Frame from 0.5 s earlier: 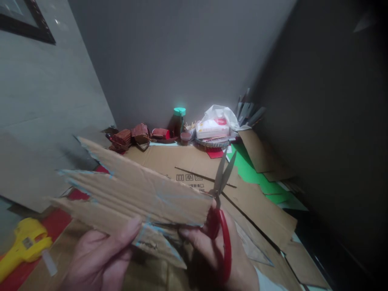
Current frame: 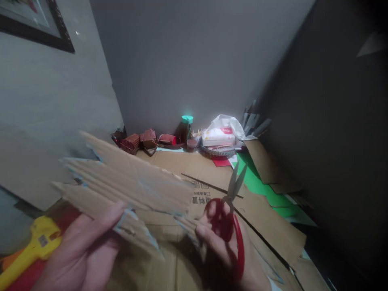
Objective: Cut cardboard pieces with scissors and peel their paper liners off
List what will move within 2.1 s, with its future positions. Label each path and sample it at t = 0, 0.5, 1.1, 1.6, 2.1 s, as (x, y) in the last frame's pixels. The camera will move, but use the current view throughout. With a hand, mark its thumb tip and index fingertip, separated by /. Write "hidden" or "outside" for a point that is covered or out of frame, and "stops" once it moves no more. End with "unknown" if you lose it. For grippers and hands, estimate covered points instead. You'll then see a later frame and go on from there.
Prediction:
red-handled scissors: (229, 207) (209, 213) (208, 213) (245, 241) (304, 284)
zigzag cardboard cutout: (124, 186) (132, 198) (134, 200) (138, 211) (155, 214)
small cardboard scrap: (189, 226) (191, 251) (195, 260) hidden hidden
left hand: (119, 197)/(113, 187) (133, 210)/(123, 202) (140, 214)/(134, 203) (139, 217)/(133, 218) (153, 221)/(149, 207)
right hand: (199, 220)/(209, 217) (190, 232)/(200, 231) (194, 237)/(200, 231) unknown

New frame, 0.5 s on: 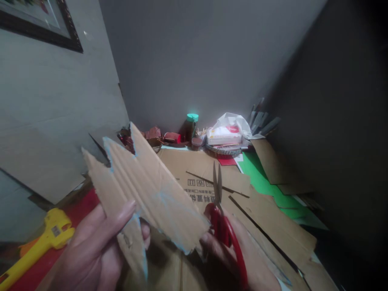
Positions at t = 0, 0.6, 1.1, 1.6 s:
red-handled scissors: (218, 212) (217, 212) (257, 242) (321, 290)
zigzag cardboard cutout: (142, 194) (145, 196) (148, 206) (164, 210)
small cardboard scrap: (199, 249) (204, 258) hidden hidden
left hand: (144, 205)/(135, 197) (151, 209)/(144, 199) (150, 212)/(144, 213) (163, 217)/(159, 203)

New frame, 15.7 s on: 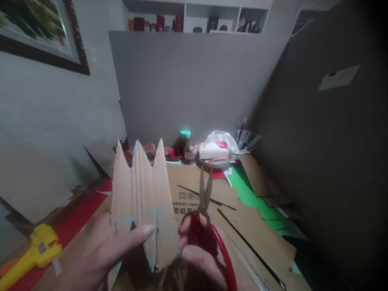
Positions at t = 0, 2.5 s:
red-handled scissors: (203, 220) (179, 254)
right hand: (183, 249)/(184, 233) (172, 278)/(180, 272)

